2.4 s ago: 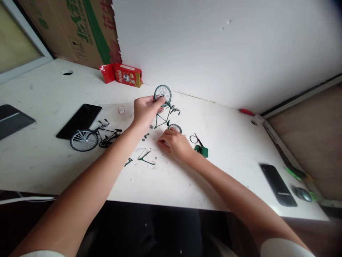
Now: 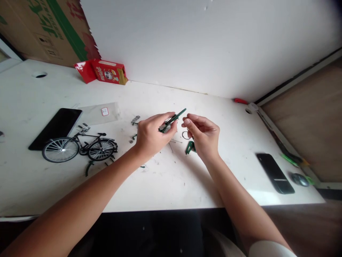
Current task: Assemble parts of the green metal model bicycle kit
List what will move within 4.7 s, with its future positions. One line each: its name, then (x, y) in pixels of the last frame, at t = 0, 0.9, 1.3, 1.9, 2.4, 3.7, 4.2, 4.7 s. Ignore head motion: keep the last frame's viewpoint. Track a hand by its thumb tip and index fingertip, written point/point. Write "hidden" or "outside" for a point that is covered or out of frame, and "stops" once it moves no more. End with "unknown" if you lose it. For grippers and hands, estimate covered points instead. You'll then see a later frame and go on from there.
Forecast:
green model bicycle frame with front wheel: (173, 120) (184, 124) (183, 123) (180, 123) (170, 116) (182, 130) (181, 125) (181, 125)
left hand: (175, 122)/(177, 115) (178, 127)/(185, 120) (179, 126)/(184, 121) (179, 125)/(182, 121) (173, 116)/(173, 113) (181, 130)/(184, 127) (178, 128)/(184, 123) (177, 128)/(186, 121)
right hand: (185, 121)/(187, 117) (189, 121)/(190, 115) (188, 121)/(188, 115) (186, 122)/(191, 110) (184, 126)/(184, 124) (199, 123)/(191, 120) stops

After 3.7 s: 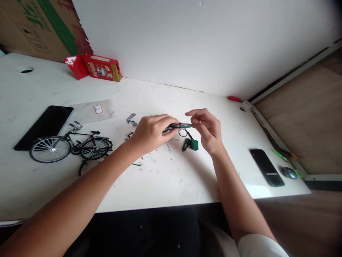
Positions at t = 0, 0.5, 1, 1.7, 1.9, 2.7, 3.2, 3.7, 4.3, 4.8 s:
green model bicycle frame with front wheel: (178, 126) (177, 121) (177, 122) (174, 119) (176, 120) (180, 118) (181, 121) (177, 122) stops
left hand: (177, 127)/(180, 124) (174, 124)/(180, 119) (173, 125)/(182, 117) (177, 122)/(179, 114) (180, 124)/(180, 116) (182, 125)/(183, 118) (183, 127)/(183, 118) (178, 126)/(182, 116) (182, 127)/(183, 119) (180, 123)/(178, 116)
right hand: (195, 119)/(187, 116) (192, 119)/(189, 115) (192, 119)/(189, 116) (189, 120)/(189, 121) (186, 121)/(185, 123) (184, 124)/(186, 122) (186, 123)/(187, 122) (186, 123)/(183, 124) (190, 122)/(183, 124) (192, 121)/(189, 121)

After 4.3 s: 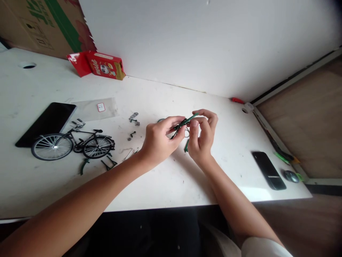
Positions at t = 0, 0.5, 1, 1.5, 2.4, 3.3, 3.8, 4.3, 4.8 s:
green model bicycle frame with front wheel: (183, 124) (181, 122) (173, 122) (166, 116) (168, 116) (172, 121) (182, 127) (182, 126) (184, 123)
tiny silver screw: hidden hidden hidden (193, 190) hidden (181, 125) (186, 124) (186, 126) hidden
left hand: (186, 128)/(188, 119) (185, 124)/(183, 117) (177, 118)/(175, 115) (168, 112)/(167, 110) (171, 112)/(169, 109) (177, 117)/(174, 113) (187, 126)/(184, 124) (187, 127)/(184, 124) (187, 128)/(185, 120)
right hand: (195, 123)/(188, 125) (197, 122)/(194, 122) (189, 118)/(188, 117) (183, 121)/(179, 124) (200, 185)/(196, 189) (183, 126)/(184, 122) (188, 126)/(187, 124) (188, 126)/(189, 126) (189, 126)/(190, 125)

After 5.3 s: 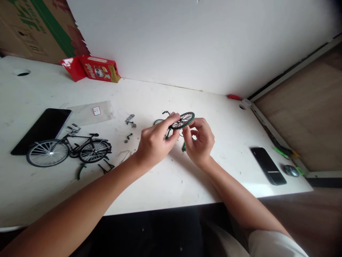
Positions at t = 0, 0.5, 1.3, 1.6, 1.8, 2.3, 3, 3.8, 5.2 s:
left hand: (175, 127)/(181, 116) (183, 130)/(182, 119) (181, 131)/(183, 120) (179, 131)/(183, 120) (180, 132)/(182, 120) (182, 129)/(180, 120) stops

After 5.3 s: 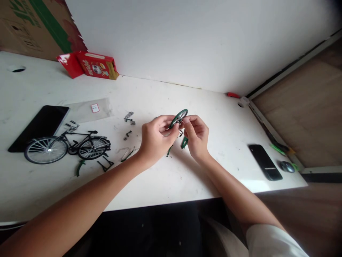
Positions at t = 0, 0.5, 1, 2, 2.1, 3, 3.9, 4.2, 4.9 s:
green model bicycle frame with front wheel: (177, 123) (174, 129) (174, 129) (175, 130) (175, 130) (175, 132) (178, 127) (177, 125) (177, 122)
left hand: (181, 126)/(178, 119) (178, 123)/(177, 122) (178, 123)/(177, 123) (179, 125)/(178, 125) (179, 125)/(178, 125) (178, 126)/(177, 126) (182, 126)/(181, 123) (181, 125)/(179, 120) (181, 126)/(180, 119)
right hand: (184, 119)/(183, 124) (186, 116)/(183, 121) (183, 124)/(178, 123) (180, 122)/(180, 121) (180, 122)/(179, 121) (182, 127)/(177, 126) (184, 122)/(185, 127) (187, 122)/(185, 124) (188, 123)/(186, 124)

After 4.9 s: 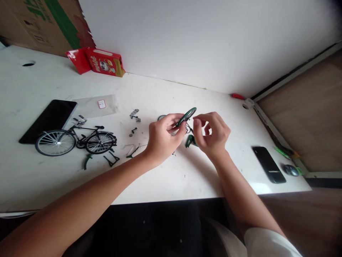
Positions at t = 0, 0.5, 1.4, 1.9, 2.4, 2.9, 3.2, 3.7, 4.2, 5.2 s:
right hand: (195, 122)/(193, 122) (195, 122)/(192, 127) (193, 121)/(192, 121) (192, 120)/(191, 129) (189, 120)/(188, 124) (198, 115)/(191, 128) (189, 122)/(188, 117) (190, 120)/(192, 122) (205, 113)/(196, 118) (190, 118)/(190, 119)

